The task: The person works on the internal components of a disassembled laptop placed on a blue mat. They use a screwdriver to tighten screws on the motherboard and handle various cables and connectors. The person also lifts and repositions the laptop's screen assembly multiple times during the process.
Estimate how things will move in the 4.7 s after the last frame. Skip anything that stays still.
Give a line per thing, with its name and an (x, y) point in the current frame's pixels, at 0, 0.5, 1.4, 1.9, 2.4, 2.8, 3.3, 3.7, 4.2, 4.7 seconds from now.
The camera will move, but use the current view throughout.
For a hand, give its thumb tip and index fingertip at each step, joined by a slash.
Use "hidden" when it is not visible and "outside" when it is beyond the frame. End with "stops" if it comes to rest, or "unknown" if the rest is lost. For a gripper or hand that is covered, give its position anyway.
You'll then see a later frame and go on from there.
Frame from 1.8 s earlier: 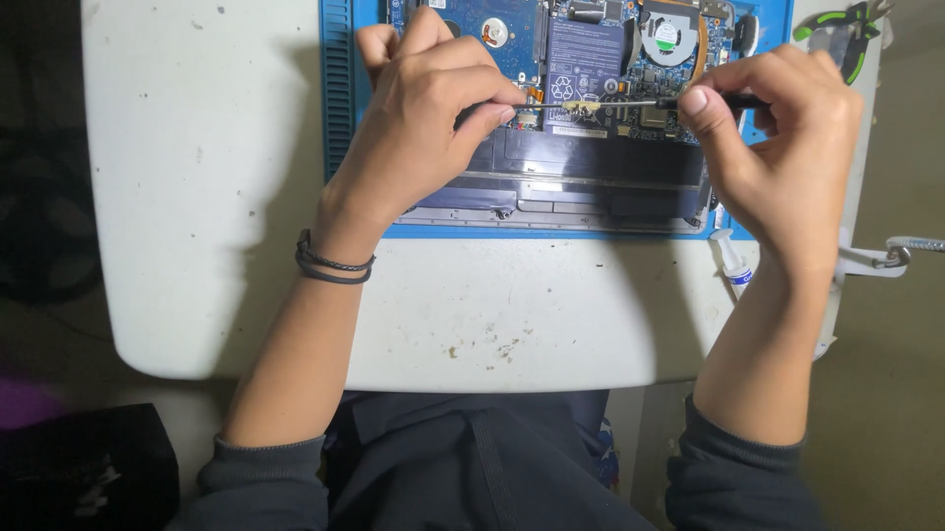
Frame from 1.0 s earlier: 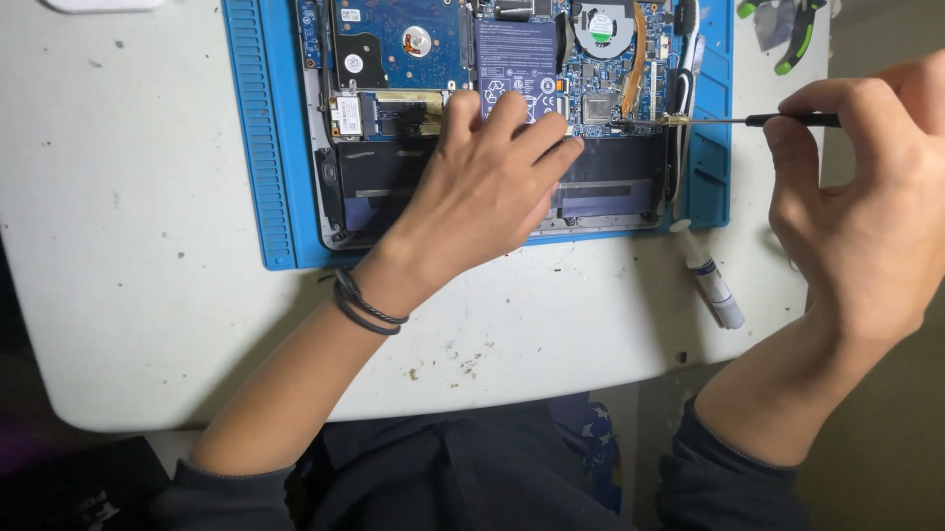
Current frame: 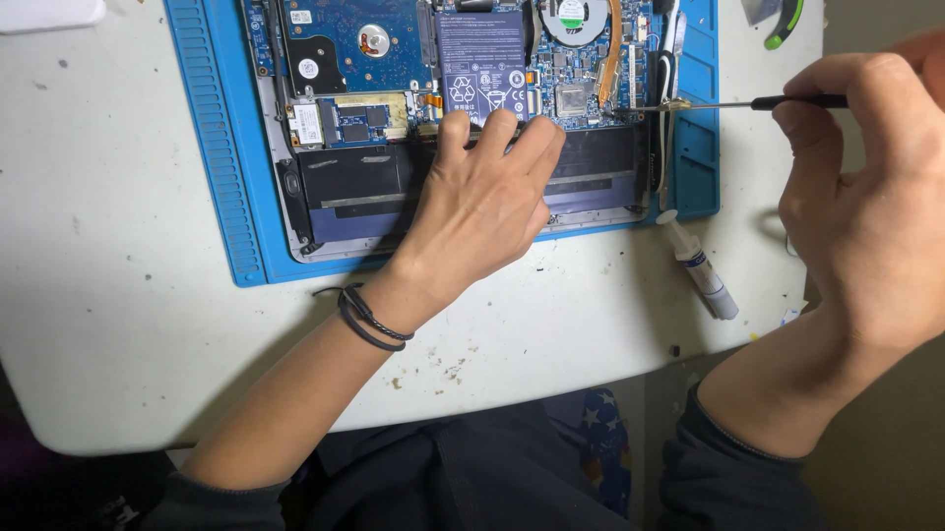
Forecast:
thin black-handled screwdriver: (749, 105) (764, 106) (738, 87) (768, 92) (776, 108) (773, 113) (764, 110) (781, 94) (759, 73) (741, 27)
left hand: (532, 181)/(540, 137) (527, 199)/(540, 133) (557, 218)/(545, 140) (540, 211)/(543, 135) (568, 193)/(577, 120) (622, 177)/(613, 144) (609, 183)/(624, 126) (613, 183)/(623, 122) (613, 189)/(604, 145) (617, 189)/(601, 149)
right hand: (804, 99)/(802, 86) (819, 102)/(824, 92) (798, 76)/(790, 80) (820, 95)/(824, 78) (830, 103)/(829, 86) (825, 91)/(825, 99) (805, 84)/(813, 96) (831, 97)/(837, 82) (816, 71)/(816, 59) (801, 17)/(801, 6)

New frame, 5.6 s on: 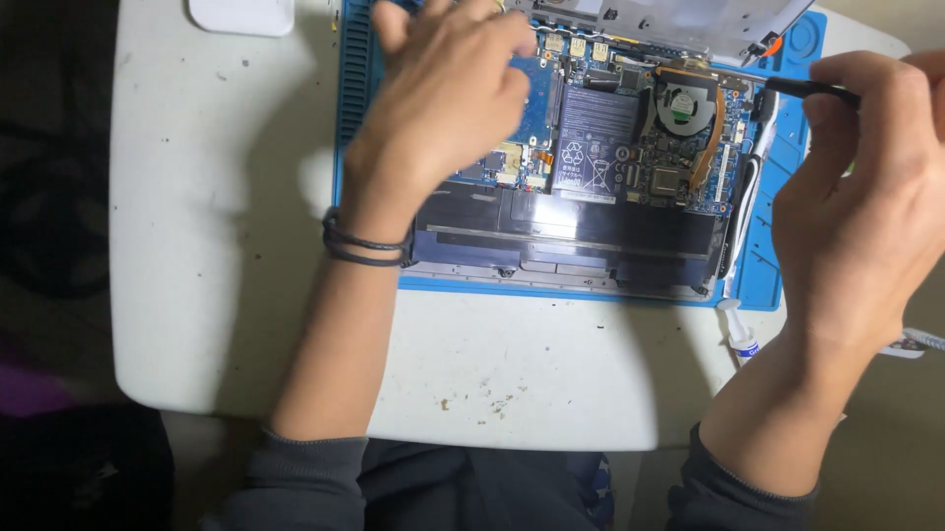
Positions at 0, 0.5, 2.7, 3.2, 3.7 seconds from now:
thin black-handled screwdriver: (768, 83) (666, 56) outside hidden hidden
left hand: (503, 69)/(527, 64) (398, 49)/(442, 40) (482, 78)/(503, 68) (494, 87)/(505, 71) (516, 106)/(532, 71)
right hand: (840, 111)/(823, 76) (735, 21)/(711, 37) (771, 44)/(778, 52) unknown

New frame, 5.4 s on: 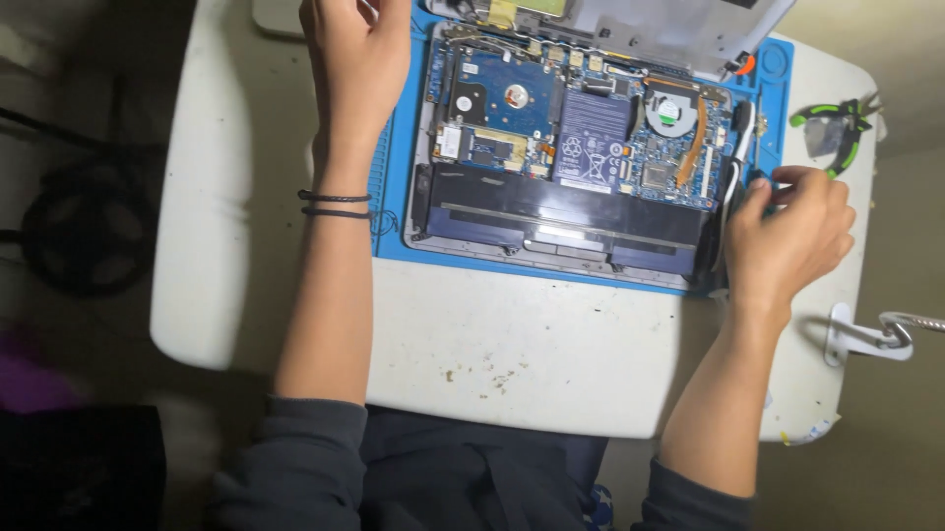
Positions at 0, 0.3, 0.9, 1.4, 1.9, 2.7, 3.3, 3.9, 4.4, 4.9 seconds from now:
silver laptop bottom cover: (613, 27) (602, 14) (660, 9) (584, 117) (595, 119) (702, 11) outside (621, 36) stops
left hand: outside/(373, 6) outside outside/(385, 11) (403, 13)/(343, 42) (443, 68)/(435, 72) outside outside (413, 35)/(408, 20) (440, 120)/(434, 100) (436, 116)/(425, 90)
right hand: (765, 187)/(779, 179) (750, 74)/(778, 49) (890, 23)/(802, 36) (795, 81)/(809, 48) (768, 117)/(746, 100) (855, 36)/(820, 74) (789, 20)/(776, 44) (738, 150)/(740, 163) (722, 184)/(718, 205) (754, 214)/(756, 208)

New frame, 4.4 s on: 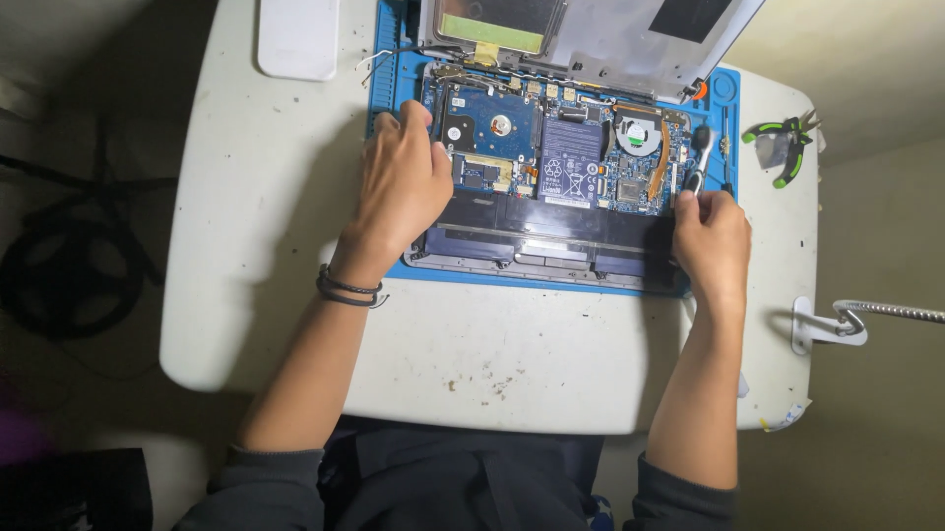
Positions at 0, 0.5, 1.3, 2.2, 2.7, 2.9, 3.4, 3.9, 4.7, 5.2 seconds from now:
laptop body with exposed motherboard: (549, 180) (548, 180) (550, 181) (553, 176) (562, 167) (568, 165) (570, 163) (570, 159) (567, 161) (560, 170)
silver laptop bottom cover: (583, 34) (583, 34) (583, 34) (583, 34) (583, 34) (583, 34) (583, 34) (583, 34) (590, 30) (611, 29)
left hand: (435, 146)/(429, 128) (431, 143)/(420, 120) (438, 150)/(422, 128) (410, 141)/(403, 114) (388, 173)/(437, 140) (409, 185)/(449, 152) (431, 241)/(453, 143) (460, 236)/(423, 185) (470, 238)/(455, 148) (467, 246)/(439, 120)
right hand: (691, 194)/(689, 212) (721, 219)/(722, 214) (691, 217)/(688, 244) (705, 214)/(703, 190) (721, 201)/(719, 175) (725, 201)/(722, 174) (729, 198)/(725, 169) (746, 160)/(733, 158) (731, 30)/(732, 35) (734, 44)/(723, 45)

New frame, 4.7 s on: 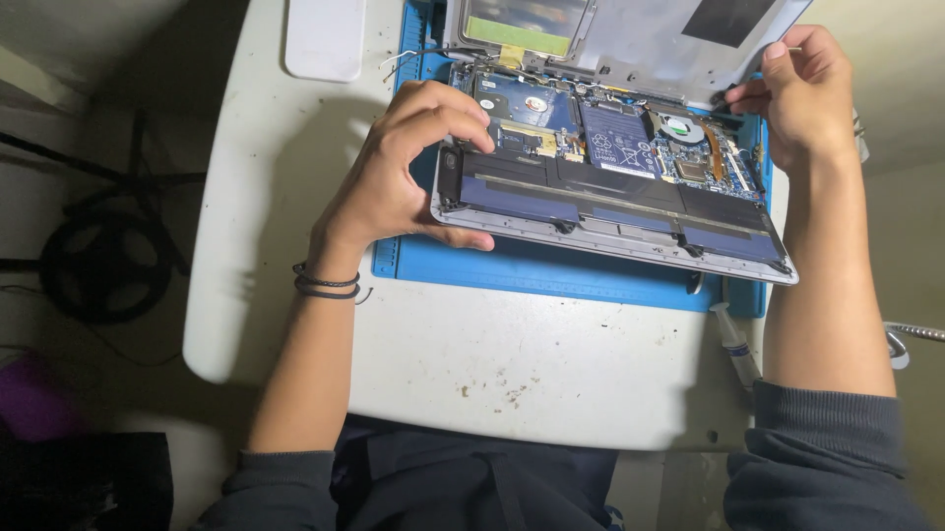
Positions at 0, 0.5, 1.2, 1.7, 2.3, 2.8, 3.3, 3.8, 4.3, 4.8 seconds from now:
laptop body with exposed motherboard: (605, 170) (600, 177) (597, 189) (601, 187) (606, 176) (605, 175) (610, 174) stops
silver laptop bottom cover: (628, 37) (655, 34) (644, 63) (671, 29) (697, 34) (692, 34) (703, 46) (685, 75) (689, 60) (686, 78)
left hand: (498, 248)/(486, 155) (496, 256)/(471, 126) (497, 255)/(418, 50) (499, 258)/(444, 49) (496, 260)/(453, 58) (493, 255)/(464, 68) (488, 259)/(474, 76) stops
right hand: (770, 41)/(771, 47) (777, 54)/(763, 56) (792, 86)/(783, 86) (811, 57)/(786, 79) (825, 74)/(804, 99) (826, 71)/(805, 103) (814, 90)/(795, 123) (794, 113)/(765, 113) (798, 103)/(772, 120) (789, 115)/(767, 114)

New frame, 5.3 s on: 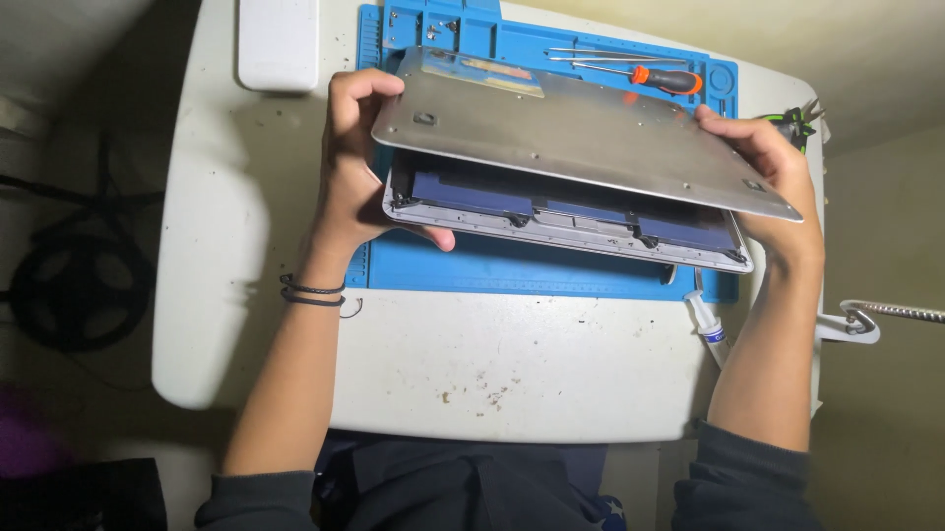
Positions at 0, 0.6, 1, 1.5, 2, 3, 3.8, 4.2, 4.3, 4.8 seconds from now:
laptop body with exposed motherboard: (561, 199) (567, 227) (564, 191) (561, 164) (562, 163) (560, 179) (538, 174) (535, 174) (541, 168) (558, 165)
silver laptop bottom cover: (576, 130) (569, 142) (584, 118) (635, 54) (632, 69) (609, 99) (595, 68) (567, 56) (581, 50) (584, 83)
left hand: (443, 249)/(388, 90) (446, 252)/(399, 110) (446, 253)/(396, 75) (441, 258)/(368, 54) (441, 256)/(371, 45) (439, 262)/(389, 43) (449, 265)/(380, 41) (447, 267)/(374, 38) (447, 263)/(372, 33) (468, 238)/(420, 75)
right hand: (703, 163)/(705, 127) (719, 172)/(710, 136) (745, 146)/(724, 119) (768, 95)/(747, 118) (768, 107)/(734, 102) (757, 134)/(736, 109) (588, 128)/(622, 91) (616, 67)/(675, 26) (630, 52)/(649, 27) (621, 107)/(630, 80)

